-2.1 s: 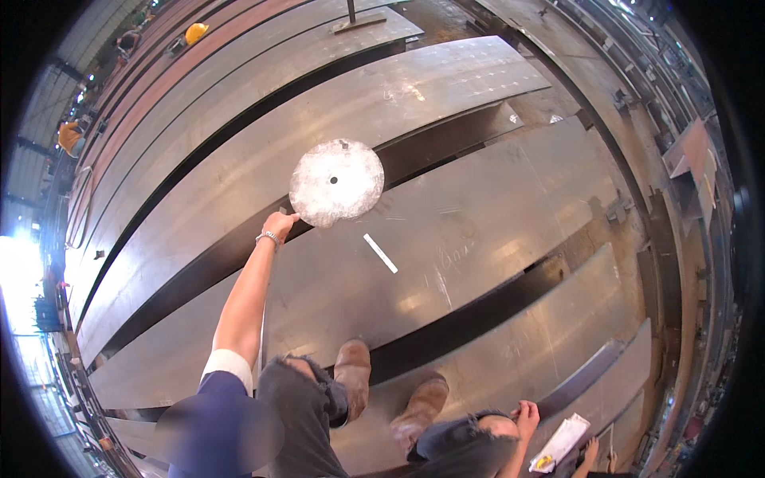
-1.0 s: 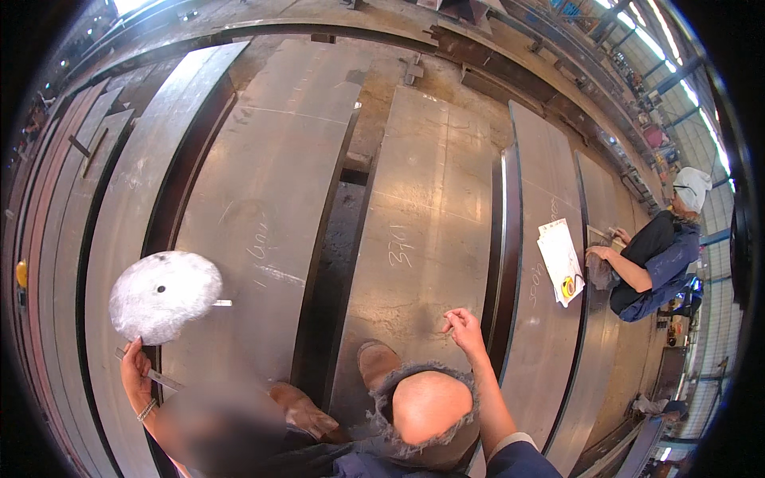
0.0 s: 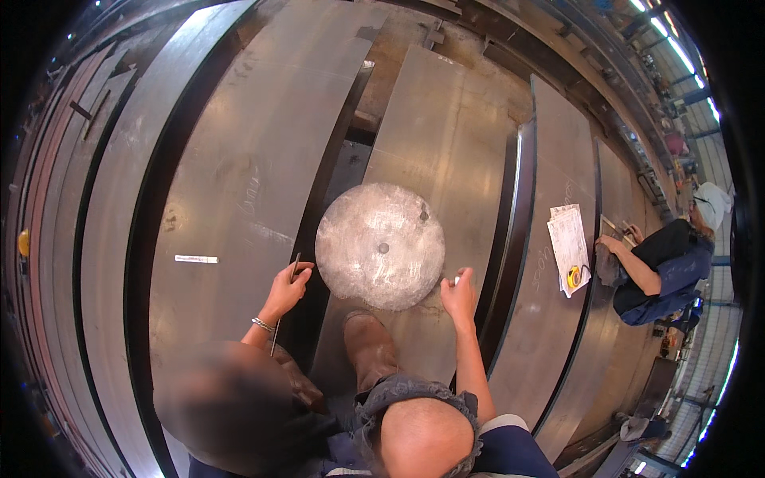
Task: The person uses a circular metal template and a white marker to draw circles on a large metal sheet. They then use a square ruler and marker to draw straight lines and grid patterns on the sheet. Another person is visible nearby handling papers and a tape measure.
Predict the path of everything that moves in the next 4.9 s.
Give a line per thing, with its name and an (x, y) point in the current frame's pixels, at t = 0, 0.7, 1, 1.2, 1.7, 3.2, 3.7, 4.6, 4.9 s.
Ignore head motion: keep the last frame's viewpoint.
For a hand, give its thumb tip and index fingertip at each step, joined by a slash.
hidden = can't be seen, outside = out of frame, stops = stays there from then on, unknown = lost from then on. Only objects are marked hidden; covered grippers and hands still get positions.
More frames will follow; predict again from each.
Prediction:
dark steel square ruler: (281, 313) (311, 279) (313, 279) (314, 282) (314, 281) (315, 284) (313, 281) (303, 282) (301, 278)
white chalk marker: (455, 281) (377, 261) (380, 259) (374, 261) (375, 237) (375, 266) (380, 282) hidden hidden
left hand: (310, 270)/(311, 264) (324, 291)/(320, 266) (323, 290)/(321, 266) (324, 291)/(323, 266) (322, 290)/(322, 266) (321, 292)/(321, 268) (322, 292)/(323, 268) (312, 290)/(314, 265) (308, 288)/(310, 261)
right hand: (443, 279)/(456, 271) (379, 261)/(381, 258) (379, 259)/(381, 256) (375, 257)/(380, 254) (376, 247)/(381, 245) (375, 267)/(382, 264) (377, 286)/(385, 284) (365, 266)/(367, 260) (362, 272)/(362, 259)

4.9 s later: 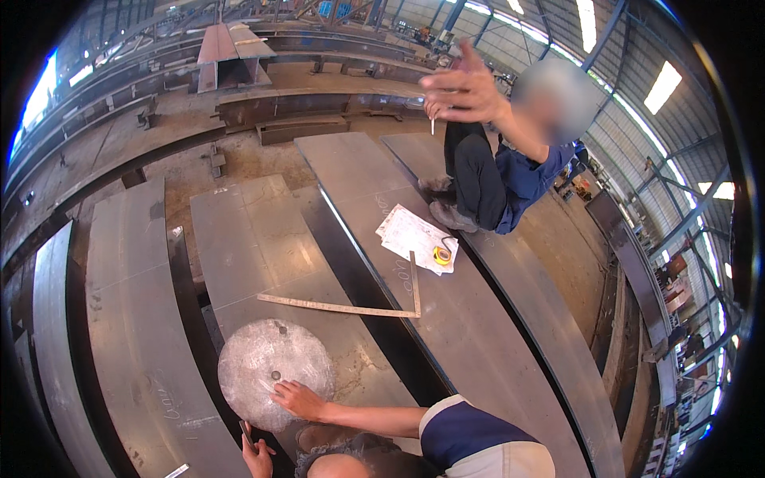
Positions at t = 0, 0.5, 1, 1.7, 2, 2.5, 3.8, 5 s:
right hand: (282, 402)/(273, 394) (285, 394)/(269, 377) (284, 400)/(267, 381) (290, 407)/(265, 391) (288, 404)/(268, 391) (283, 413)/(265, 392) (281, 407)/(267, 384) (277, 401)/(265, 378)

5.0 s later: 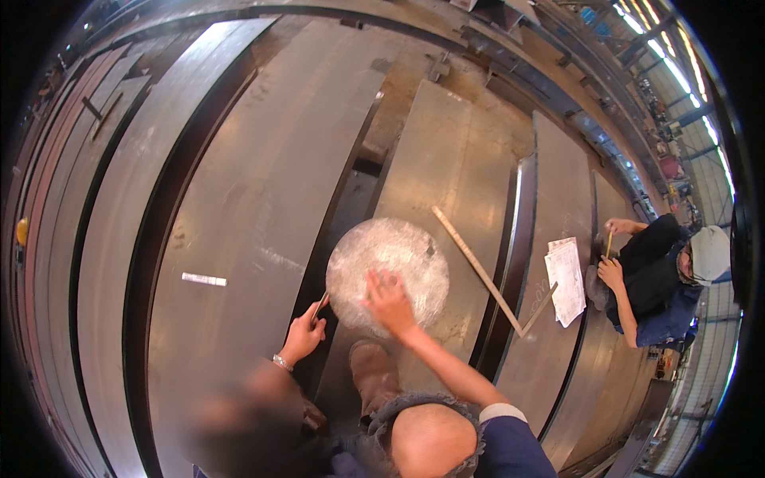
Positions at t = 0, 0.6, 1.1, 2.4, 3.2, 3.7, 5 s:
right hand: (364, 298)/(374, 272) (370, 292)/(382, 267) (374, 294)/(388, 269) (365, 293)/(381, 270) (369, 293)/(385, 271) (366, 290)/(382, 267) (376, 283)/(383, 274)

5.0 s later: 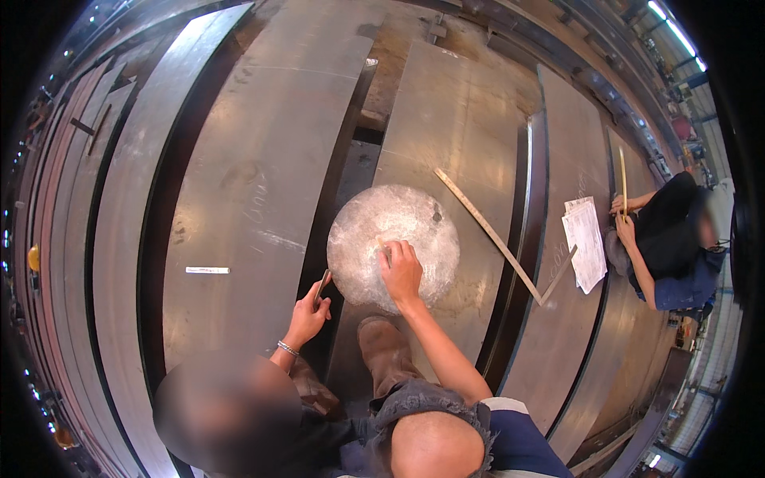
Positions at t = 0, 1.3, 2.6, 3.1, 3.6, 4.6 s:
dark steel square ruler: (320, 290) (278, 318) (297, 287) (298, 288) (294, 292) (181, 276)
left hand: (328, 299)/(328, 275) (273, 285)/(292, 304) (293, 286)/(313, 310) (293, 285)/(313, 307) (289, 288)/(307, 315) (174, 262)/(194, 298)
right hand: (381, 255)/(387, 246) (385, 274)/(378, 257) (384, 256)/(378, 233) (391, 255)/(383, 233) (388, 262)/(383, 242) (380, 255)/(380, 234)

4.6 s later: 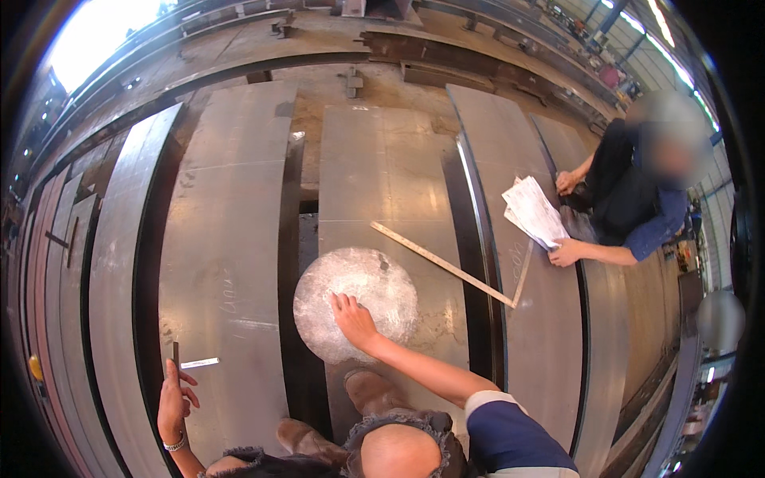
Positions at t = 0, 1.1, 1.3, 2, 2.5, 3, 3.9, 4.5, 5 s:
dark steel square ruler: (176, 370) (134, 390) (139, 396) (131, 410) (132, 424) (127, 414) (128, 405) (120, 397) (161, 365)
white chalk marker: hidden hidden hidden hidden hidden hidden (353, 320) (342, 360) (282, 386)
left hand: (167, 359)/(192, 388) (104, 350)/(136, 371) (103, 353)/(139, 370) (89, 363)/(132, 383) (90, 379)/(133, 396) (80, 365)/(127, 375) (78, 351)/(130, 361) (79, 352)/(134, 361) (38, 266)/(61, 261)
right hand: (344, 314)/(338, 296) (338, 319)/(336, 302) (337, 314)/(333, 296) (339, 313)/(333, 295) (339, 313)/(333, 296) (358, 337)/(354, 324) (353, 330)/(345, 313) (335, 359)/(322, 346) (279, 411)/(286, 391)

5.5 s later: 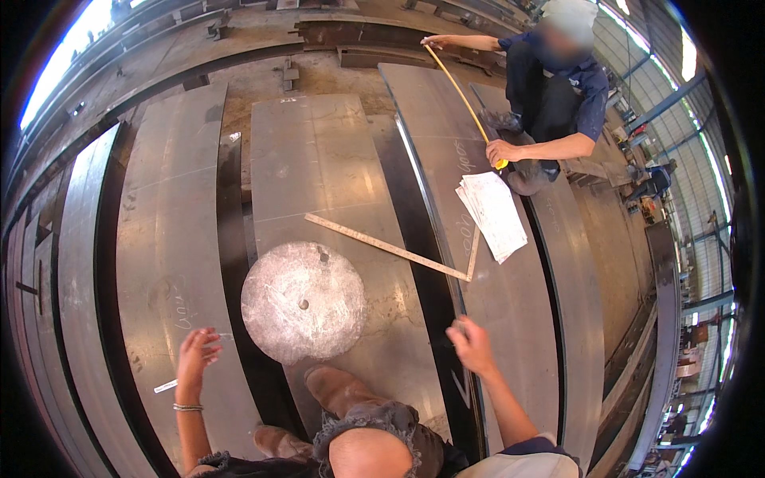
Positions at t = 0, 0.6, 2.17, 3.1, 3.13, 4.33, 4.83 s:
round metal template disc: (304, 302) (303, 302) (280, 332) (475, 289) (484, 289) (477, 266) hidden
dark steel square ruler: (460, 380) (494, 354) hidden (557, 266) (557, 266) hidden (301, 194)
brass-colored square ruler: (393, 249) (393, 249) (391, 145) (478, 218) (483, 218) (390, 190) (363, 67)
white chalk marker: (458, 325) (511, 343) hidden hidden hidden hidden hidden
left hand: (201, 330)/(210, 329) (263, 345)/(263, 343) (291, 384)/(289, 383) (410, 290)/(410, 293) (422, 291)/(421, 294) (442, 314)/(437, 310) (237, 99)/(225, 76)
right hand: (448, 331)/(452, 331) (504, 339)/(507, 345) (430, 185)/(436, 183) (506, 282)/(513, 278) (507, 280)/(515, 277) (451, 237)/(461, 231) (350, 164)/(353, 155)

